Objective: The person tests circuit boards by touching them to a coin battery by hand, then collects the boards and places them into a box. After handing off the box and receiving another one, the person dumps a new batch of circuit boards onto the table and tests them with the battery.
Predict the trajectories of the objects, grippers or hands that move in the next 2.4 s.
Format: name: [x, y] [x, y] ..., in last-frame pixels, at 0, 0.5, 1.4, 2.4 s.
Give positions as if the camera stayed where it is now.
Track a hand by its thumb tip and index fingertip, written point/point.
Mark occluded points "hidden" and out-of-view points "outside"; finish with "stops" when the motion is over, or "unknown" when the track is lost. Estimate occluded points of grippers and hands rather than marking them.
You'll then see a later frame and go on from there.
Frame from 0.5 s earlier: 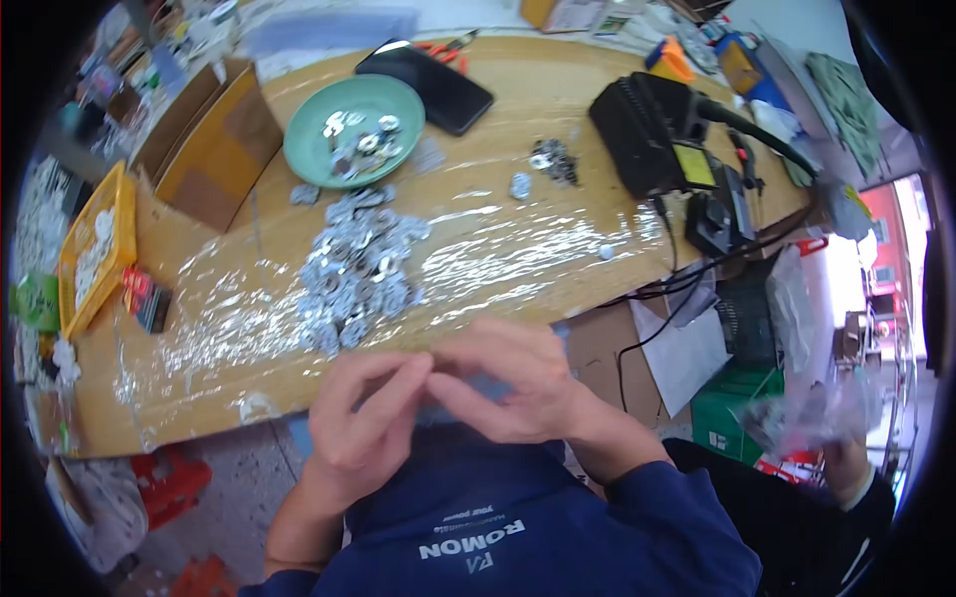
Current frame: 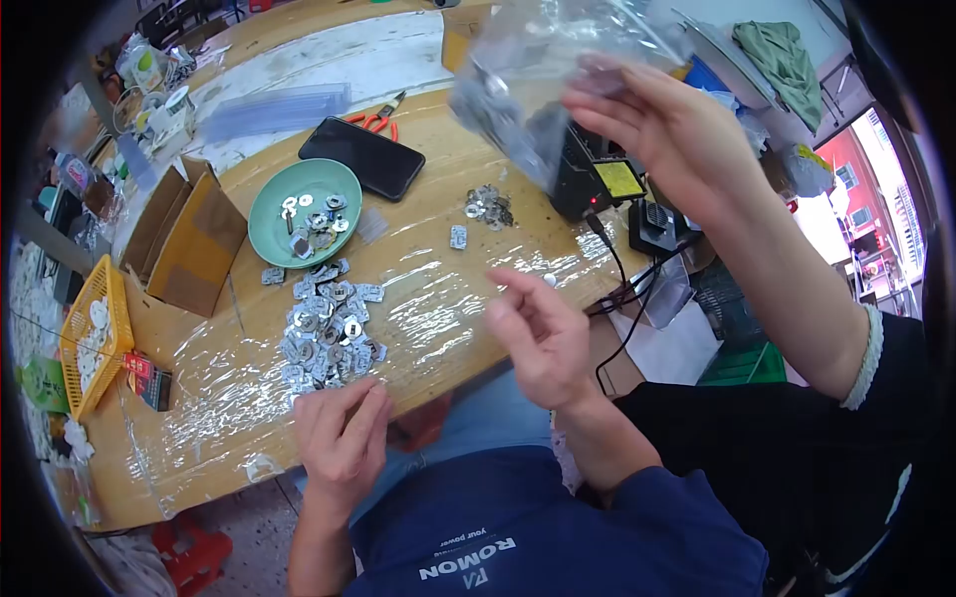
clear plastic bag of circuit boards: [530, 87] [530, 87] [530, 87] [455, 122]
right hand: [504, 307]/[500, 267] [463, 326]/[456, 301] [495, 182]/[503, 170] [445, 61]/[467, 65]

